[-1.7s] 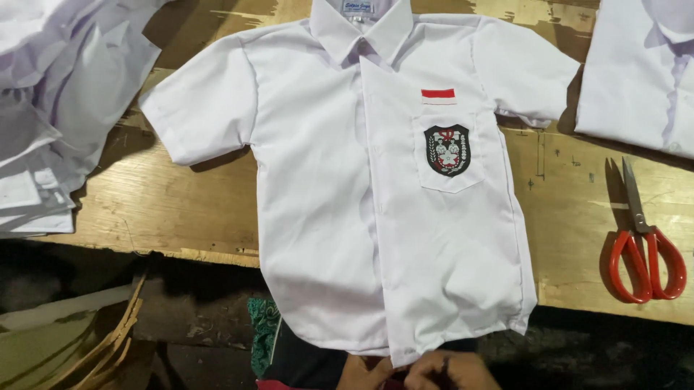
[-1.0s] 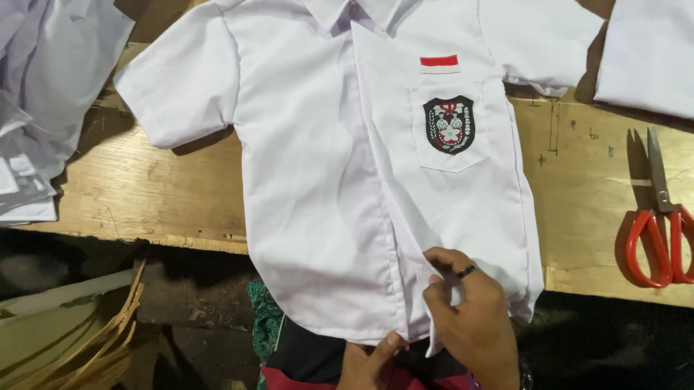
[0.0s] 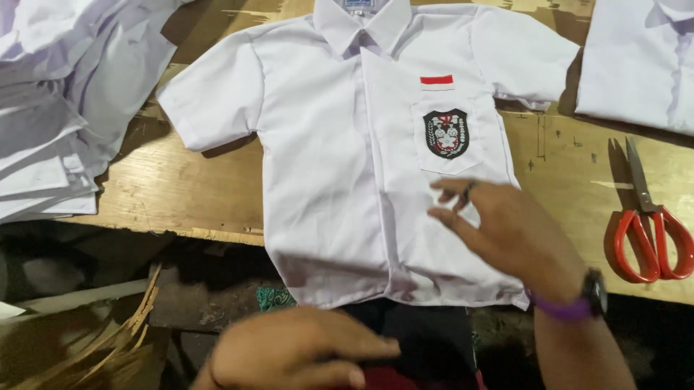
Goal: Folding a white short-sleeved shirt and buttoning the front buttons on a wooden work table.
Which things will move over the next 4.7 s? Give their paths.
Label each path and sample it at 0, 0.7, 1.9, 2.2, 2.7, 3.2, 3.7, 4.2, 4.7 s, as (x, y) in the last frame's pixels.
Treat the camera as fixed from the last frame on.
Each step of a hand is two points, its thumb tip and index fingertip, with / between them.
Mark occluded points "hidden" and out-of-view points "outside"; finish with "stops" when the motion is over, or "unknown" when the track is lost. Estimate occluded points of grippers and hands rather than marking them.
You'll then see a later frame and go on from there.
white short-sleeved shirt with badge: (377, 171) (381, 148) stops
left hand: (364, 379)/(398, 351) (359, 101)/(365, 80) (355, 91)/(367, 74) (358, 89)/(367, 71) (358, 78)/(369, 65) (354, 85)/(371, 76) (353, 93)/(367, 76) (362, 86)/(369, 59) (351, 88)/(363, 75)
right hand: (430, 213)/(428, 184) (387, 83)/(391, 84) (385, 78)/(377, 73) (386, 81)/(383, 78) (384, 79)/(378, 76) (384, 84)/(378, 78) (372, 89)/(377, 80) (385, 85)/(378, 81) (384, 89)/(378, 85)

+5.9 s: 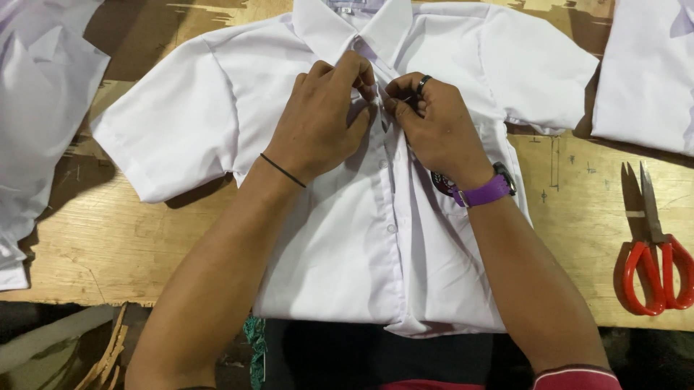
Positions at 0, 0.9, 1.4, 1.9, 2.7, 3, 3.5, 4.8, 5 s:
left hand: (361, 114)/(364, 90) (364, 104)/(377, 95) (353, 108)/(372, 101) (362, 101)/(360, 93) (369, 101)/(356, 77) (366, 101)/(353, 73) (359, 111)/(353, 75) (343, 112)/(340, 73) (343, 112)/(342, 73)
right hand: (394, 102)/(382, 93) (392, 103)/(383, 94) (379, 111)/(385, 95) (375, 112)/(382, 98) (382, 109)/(380, 101) (381, 112)/(378, 101) (377, 115)/(378, 104) (381, 117)/(379, 114) (383, 112)/(379, 116)

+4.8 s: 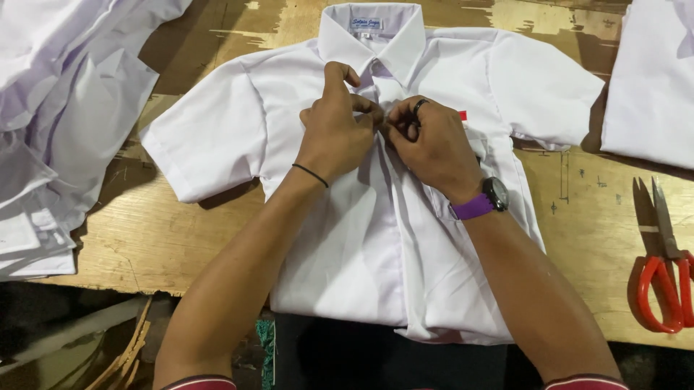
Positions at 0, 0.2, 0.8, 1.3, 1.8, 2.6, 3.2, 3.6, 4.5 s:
left hand: (359, 124)/(357, 90) (359, 124)/(359, 89) (368, 121)/(360, 92) (349, 127)/(355, 95) (354, 127)/(371, 99) (374, 129)/(377, 92) (376, 163)/(382, 151) (372, 169)/(388, 173) (377, 181)/(384, 169)
right hand: (394, 130)/(392, 127) (396, 125)/(392, 129) (391, 127)/(390, 126) (393, 129)/(390, 122) (392, 120)/(396, 129) (389, 128)/(386, 116) (370, 70)/(379, 61) (375, 60)/(382, 53) (402, 185)/(399, 171)

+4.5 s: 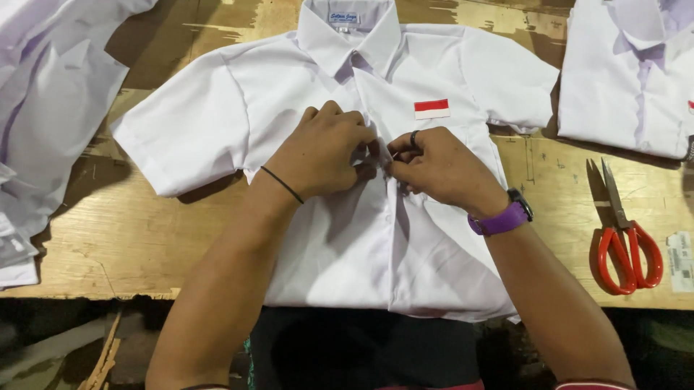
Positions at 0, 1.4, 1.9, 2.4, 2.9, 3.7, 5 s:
left hand: (363, 170)/(369, 159) (365, 156)/(382, 151) (358, 158)/(377, 145) (368, 156)/(374, 151) (374, 158)/(380, 154) (374, 158)/(383, 152) (374, 168)/(382, 159)
right hand: (388, 172)/(384, 161) (382, 171)/(383, 155) (375, 167)/(377, 156) (377, 174)/(383, 153) (375, 178)/(386, 158) (383, 172)/(388, 155) (386, 165)/(382, 158)

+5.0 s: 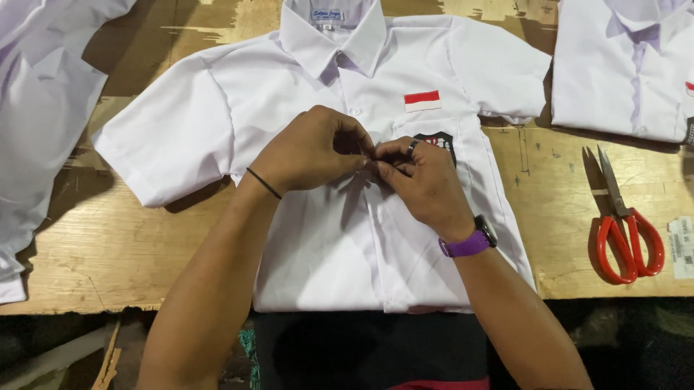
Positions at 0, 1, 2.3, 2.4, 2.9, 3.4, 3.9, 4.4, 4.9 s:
left hand: (362, 167)/(371, 157) (355, 157)/(366, 148) (364, 158)/(364, 136) (358, 158)/(360, 131) (360, 165)/(361, 132) (353, 159)/(358, 130) stops
right hand: (376, 163)/(372, 156) (376, 160)/(372, 155) (367, 168)/(371, 153) (364, 166)/(371, 156) (362, 166)/(372, 156) (359, 166)/(372, 158) (362, 165)/(372, 154) (374, 162)/(373, 154) (378, 164)/(375, 156)

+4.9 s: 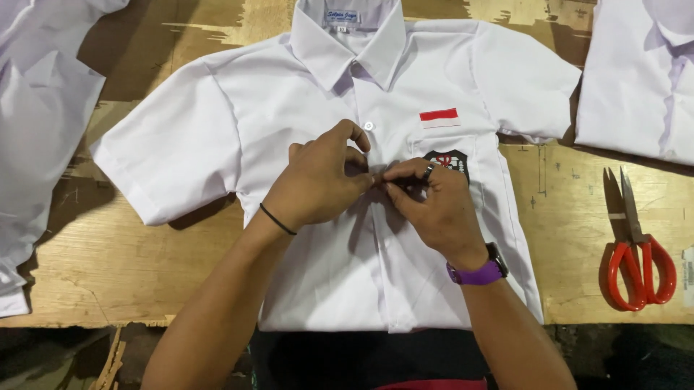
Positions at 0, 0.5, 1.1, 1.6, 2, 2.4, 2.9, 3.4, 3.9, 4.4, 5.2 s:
left hand: (371, 182)/(368, 152) (368, 180)/(369, 148) (363, 183)/(370, 150) (368, 182)/(369, 147) (362, 179)/(365, 147) (362, 185)/(370, 149) (365, 184)/(371, 152) (365, 184)/(375, 155) (353, 163)/(377, 136) (366, 145)/(372, 106) (373, 136)/(369, 92)
right hand: (390, 185)/(387, 177) (386, 191)/(389, 172) (381, 190)/(385, 177) (381, 192)/(397, 172) (374, 190)/(388, 179) (389, 189)/(391, 176) (385, 187)/(391, 187) (396, 191)/(395, 194) (380, 204)/(391, 170) (371, 273)/(383, 212) (381, 308)/(389, 245)

